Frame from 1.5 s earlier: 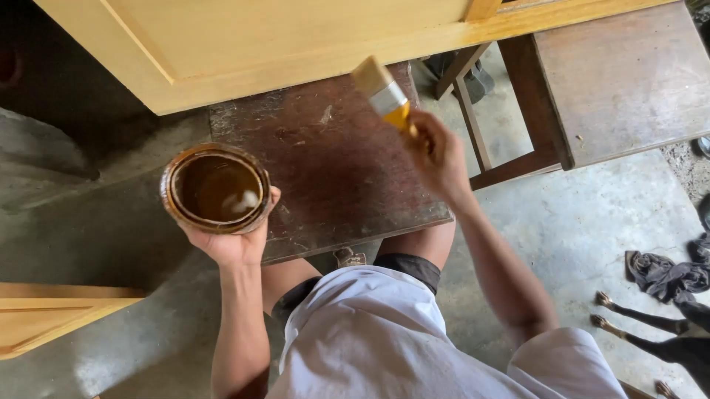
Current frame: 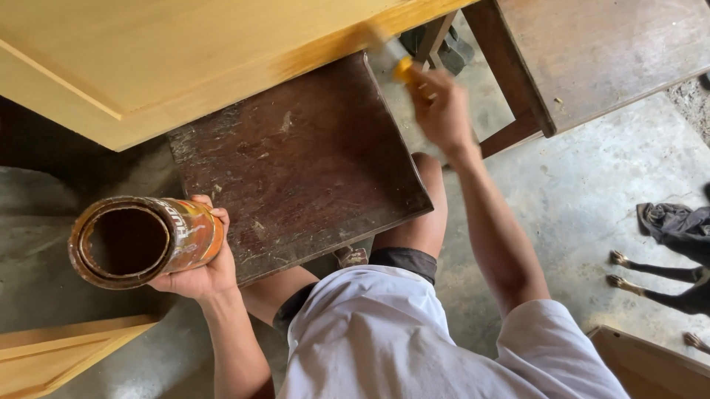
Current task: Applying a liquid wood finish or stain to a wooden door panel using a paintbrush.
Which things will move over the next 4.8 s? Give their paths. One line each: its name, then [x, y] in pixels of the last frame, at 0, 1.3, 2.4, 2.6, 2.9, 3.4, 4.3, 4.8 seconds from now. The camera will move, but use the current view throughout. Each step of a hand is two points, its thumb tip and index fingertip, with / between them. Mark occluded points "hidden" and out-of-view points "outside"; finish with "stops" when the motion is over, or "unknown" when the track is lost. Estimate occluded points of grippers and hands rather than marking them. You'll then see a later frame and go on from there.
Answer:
orange can of wood finish: [146, 241] [82, 317] [74, 347] [87, 337] [85, 335] [84, 334] [111, 310] [108, 315]
yellow-handled paintbrush: [404, 69] [201, 158] [187, 156] [159, 169] [162, 166] [157, 151] [271, 119] [307, 105]
left hand: [145, 266]/[157, 211] [59, 351]/[86, 296] [63, 388]/[70, 321] [73, 375]/[83, 312] [71, 377]/[80, 312] [68, 375]/[79, 309] [85, 345]/[108, 291] [85, 348]/[105, 296]
right hand: [413, 86]/[405, 68] [215, 171]/[202, 156] [208, 174]/[186, 149] [183, 181]/[158, 159] [189, 176]/[163, 157] [177, 160]/[159, 143] [263, 141]/[260, 131] [312, 116]/[310, 117]

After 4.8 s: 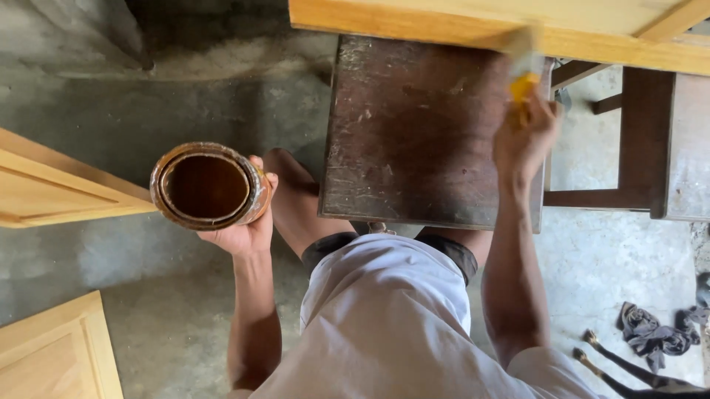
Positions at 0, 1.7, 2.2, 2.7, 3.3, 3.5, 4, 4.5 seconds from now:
orange can of wood finish: [210, 187] [303, 141] [335, 120] [372, 96] [388, 129] [392, 138] [399, 151] [349, 115]
yellow-handled paintbrush: [522, 86] [575, 174] [565, 206] [623, 188] [567, 101] [507, 119] [463, 137] [477, 86]
left hand: [182, 210]/[210, 166] [305, 151]/[304, 114] unknown
right hand: [519, 98]/[517, 98] [575, 195]/[604, 179] [561, 209]/[548, 209] [595, 197]/[608, 193] [581, 105]/[606, 77] [496, 127]/[514, 93] [443, 144]/[459, 130] [520, 76]/[504, 88]

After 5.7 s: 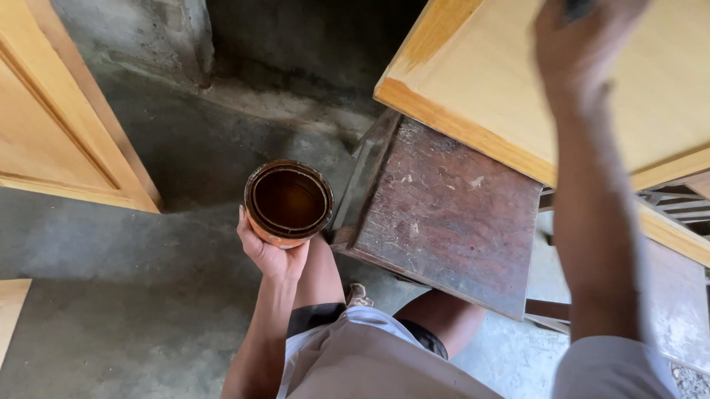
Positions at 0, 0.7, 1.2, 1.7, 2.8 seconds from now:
yellow-handled paintbrush: [575, 9] [422, 82] [423, 85] [482, 26] hidden
right hand: [530, 8]/[525, 12] [420, 78]/[429, 64] [418, 86]/[425, 72] outside/[484, 7] outside/[692, 26]

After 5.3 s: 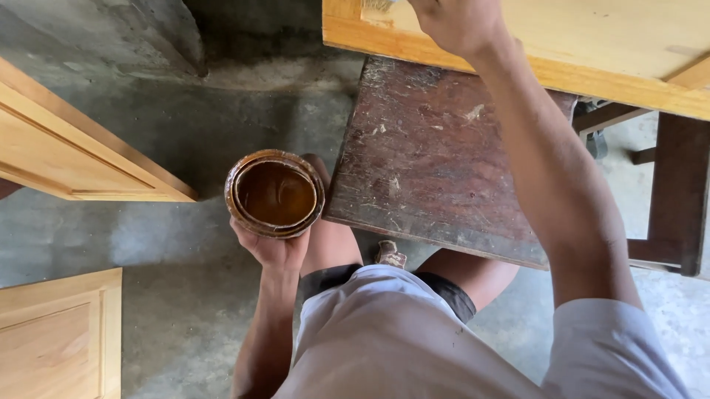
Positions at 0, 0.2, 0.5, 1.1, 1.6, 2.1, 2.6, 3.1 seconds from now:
orange can of wood finish: [274, 195] [273, 198] [274, 197] [270, 194] [273, 182] [300, 173] [385, 155] [401, 165]
yellow-handled paintbrush: hidden hidden hidden [467, 15] [573, 50] outside [660, 131] [449, 165]
left hand: [236, 208]/[257, 174] [232, 213]/[254, 177] [230, 211]/[254, 174] [228, 215]/[257, 172] [248, 210]/[275, 154] [269, 191]/[296, 139] [330, 147]/[362, 126] [344, 153]/[366, 130]

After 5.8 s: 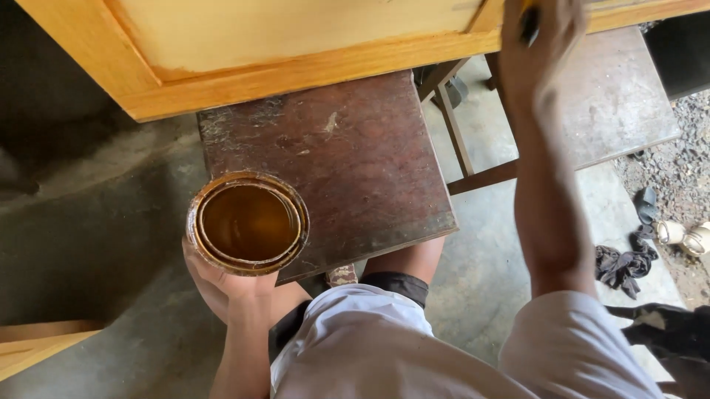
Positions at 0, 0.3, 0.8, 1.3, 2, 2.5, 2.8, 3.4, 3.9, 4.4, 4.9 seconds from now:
orange can of wood finish: [248, 224] [250, 225] [250, 225] [249, 226] [250, 218] [263, 217] [248, 232] [245, 232] [250, 229] [254, 226] [206, 259]
yellow-handled paintbrush: [529, 18] [479, 72] [502, 44] [507, 36] [483, 53] [487, 51] outside outside outside outside outside
left hand: [193, 238]/[215, 203] [192, 240]/[216, 201] [194, 246]/[218, 203] [189, 253]/[211, 201] [325, 211]/[287, 179] [368, 220]/[319, 170] [316, 251]/[255, 208] [236, 261]/[226, 192] [207, 256]/[220, 195] [213, 261]/[223, 196] [172, 306]/[181, 227]
right hand: outside [477, 68]/[480, 77] [506, 29]/[513, 37] [512, 41]/[514, 29] [489, 62]/[491, 49] [483, 61]/[490, 67] outside outside outside outside outside

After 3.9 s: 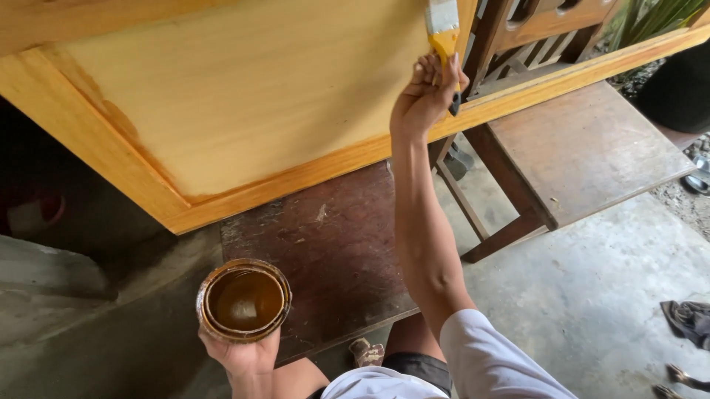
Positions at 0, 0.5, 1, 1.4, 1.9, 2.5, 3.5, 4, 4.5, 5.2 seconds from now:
orange can of wood finish: [244, 301] [246, 298] [203, 327] outside [151, 388] [162, 376] outside outside outside [185, 368]
yellow-handled paintbrush: [445, 44] [441, 38] [354, 62] [125, 127] [407, 63] [427, 84] [264, 72] [175, 66] [181, 97] [190, 139]
left hand: [205, 325]/[224, 276] [207, 328]/[224, 276] [170, 365]/[189, 303] outside/[93, 382] outside/[146, 353] outside/[157, 344] outside outside outside outside/[152, 365]
right hand: [454, 62]/[449, 64] [447, 55]/[439, 59] [360, 70]/[354, 75] [141, 131]/[149, 130] [408, 54]/[406, 59] [429, 71]/[424, 78] unknown

